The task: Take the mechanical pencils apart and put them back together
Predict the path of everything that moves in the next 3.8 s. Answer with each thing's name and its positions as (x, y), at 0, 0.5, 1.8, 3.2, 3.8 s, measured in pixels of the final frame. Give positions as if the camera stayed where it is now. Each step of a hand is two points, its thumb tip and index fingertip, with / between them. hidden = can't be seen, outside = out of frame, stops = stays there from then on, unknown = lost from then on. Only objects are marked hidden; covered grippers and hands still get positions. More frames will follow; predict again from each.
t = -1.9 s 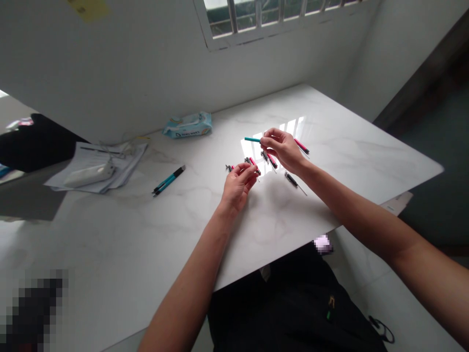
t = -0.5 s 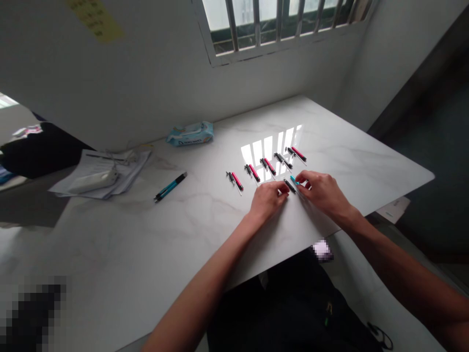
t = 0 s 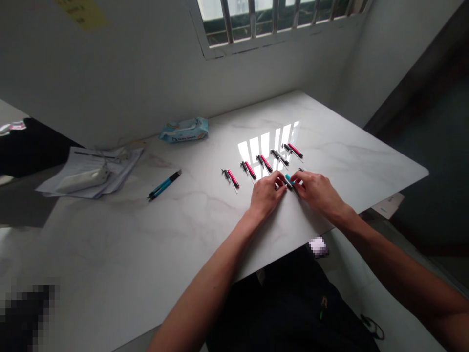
teal pencil with black end: (163, 184) (163, 184) (159, 180) (218, 173) (221, 174)
black pencil grip: (174, 175) (174, 175) (166, 173) (221, 171) (223, 172)
small metal pencil tip: (180, 170) (180, 170) (171, 167) (225, 167) (226, 168)
left hand: (285, 188)/(286, 183) (285, 189)/(286, 183) (164, 181)/(163, 175) (221, 172)/(223, 179) (224, 171)/(226, 185)
right hand: (296, 184)/(291, 184) (294, 183)/(291, 182) (249, 142)/(244, 143) (227, 170)/(227, 168) (225, 169)/(226, 165)

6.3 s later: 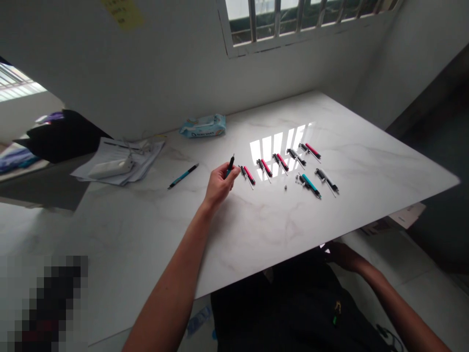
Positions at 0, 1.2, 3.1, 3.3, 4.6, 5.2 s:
teal pencil with black end: (229, 170) (242, 169) (231, 171) (231, 167) (252, 172) (253, 173)
black pencil grip: (232, 161) (244, 166) (232, 158) (232, 157) (256, 158) (254, 162)
left hand: (242, 169)/(237, 174) (248, 167)/(248, 176) (232, 160)/(240, 167) (234, 160)/(240, 167) (268, 170)/(260, 172) (268, 171)/(265, 166)

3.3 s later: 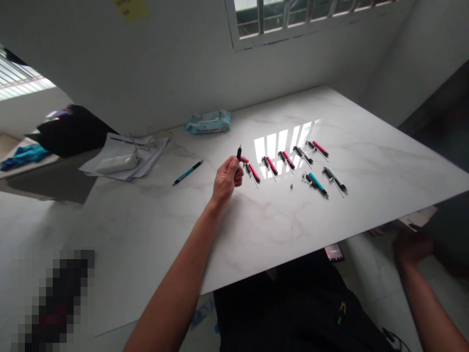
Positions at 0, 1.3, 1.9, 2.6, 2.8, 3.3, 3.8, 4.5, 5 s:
teal pencil with black end: (237, 164) (259, 170) (259, 171) (259, 171) (260, 171) (261, 171) (262, 173) (270, 173) (263, 173)
black pencil grip: (239, 154) (264, 154) (262, 159) (262, 157) (262, 158) (264, 157) (263, 156) (280, 126) (291, 144)
left hand: (240, 157)/(246, 164) (275, 168)/(267, 170) (275, 169)/(271, 164) (281, 164)/(272, 167) (283, 168)/(268, 174) (284, 170)/(266, 174) (285, 171)/(271, 173) (275, 158)/(277, 154) (270, 159)/(272, 154)

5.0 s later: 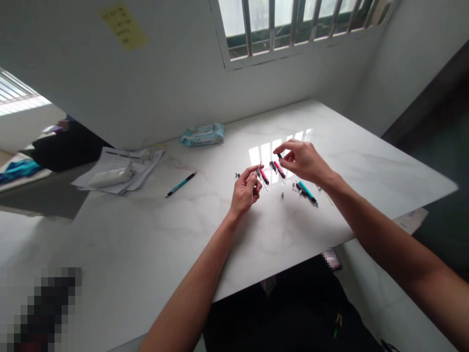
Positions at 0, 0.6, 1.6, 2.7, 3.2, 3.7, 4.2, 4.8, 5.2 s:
teal pencil with black end: (254, 184) (253, 183) (262, 187) (264, 189) (267, 192) (275, 195) (269, 188) (285, 176) (292, 172)
black pencil grip: (279, 156) (287, 195) stops
thin pencil refill tube: (259, 167) (261, 172) (271, 178) (285, 185) (296, 201) (296, 204) (297, 207) (299, 211) (299, 211)
left hand: (260, 171)/(263, 166) (265, 175)/(267, 172) (274, 180)/(274, 189) (274, 193)/(272, 194) (281, 202)/(278, 198) (286, 198)/(282, 196) (271, 177)/(270, 177) (279, 182)/(274, 181) (280, 183)/(275, 182)
right hand: (280, 161)/(273, 158) (287, 199)/(278, 191) (272, 175)/(273, 175) (288, 190)/(288, 190) (296, 199)/(292, 200) (299, 204)/(295, 203) (271, 196)/(279, 193) (289, 174)/(286, 171) (296, 171)/(294, 168)

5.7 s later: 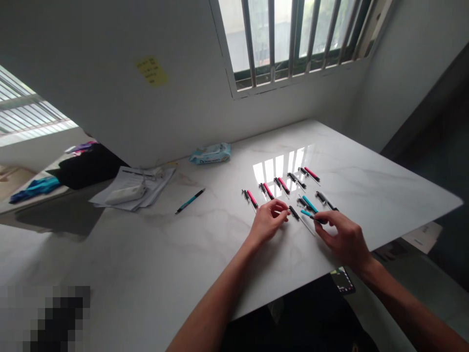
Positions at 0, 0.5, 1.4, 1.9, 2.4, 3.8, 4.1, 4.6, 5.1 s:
teal pencil with black end: (190, 201) (190, 201) (190, 201) (190, 201) (190, 201) (254, 185) stops
small metal pencil tip: (204, 190) (204, 190) (204, 190) (204, 190) hidden (269, 186) hidden hidden hidden
left hand: (291, 212)/(288, 211) (290, 213)/(292, 213) (293, 220)/(297, 217) (297, 221)/(299, 216) (216, 191)/(215, 184) (269, 195)/(270, 199) (270, 198)/(271, 200) (268, 198)/(268, 207) (266, 199)/(264, 207)
right hand: (318, 222)/(314, 220) (313, 224)/(310, 219) (312, 226)/(308, 223) (309, 215)/(306, 216) (280, 170)/(276, 173) (267, 191)/(283, 192) (263, 193)/(278, 196) (264, 195)/(272, 195) (265, 196)/(267, 195)

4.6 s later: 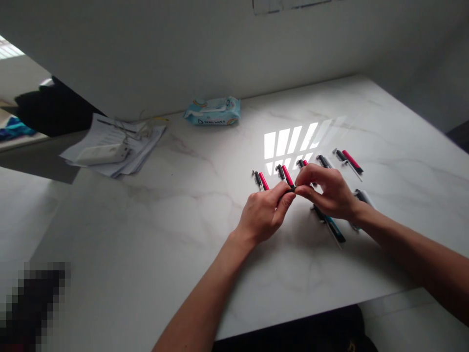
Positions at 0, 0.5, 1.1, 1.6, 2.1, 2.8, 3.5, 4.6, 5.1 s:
teal pencil with black end: (290, 190) (289, 188) (311, 200) (283, 194) (341, 219) (350, 220) (337, 218) (373, 235) (406, 233)
small metal pencil tip: hidden hidden (300, 185) (290, 206) hidden hidden hidden (307, 218) (307, 218)
left hand: (293, 194)/(289, 203) (289, 194)/(282, 202) (293, 188)/(288, 208) (262, 163)/(262, 172) (284, 175)/(277, 166) (282, 174)/(267, 156) (278, 174)/(268, 177) (301, 188)/(281, 188) (301, 186)/(290, 177)
right hand: (292, 193)/(302, 192) (292, 193)/(295, 191) (301, 186)/(305, 179) (297, 205)/(290, 208) (292, 212)/(288, 205) (292, 210)/(300, 198) (290, 212)/(291, 202) (296, 205)/(298, 196) (304, 183)/(303, 197)

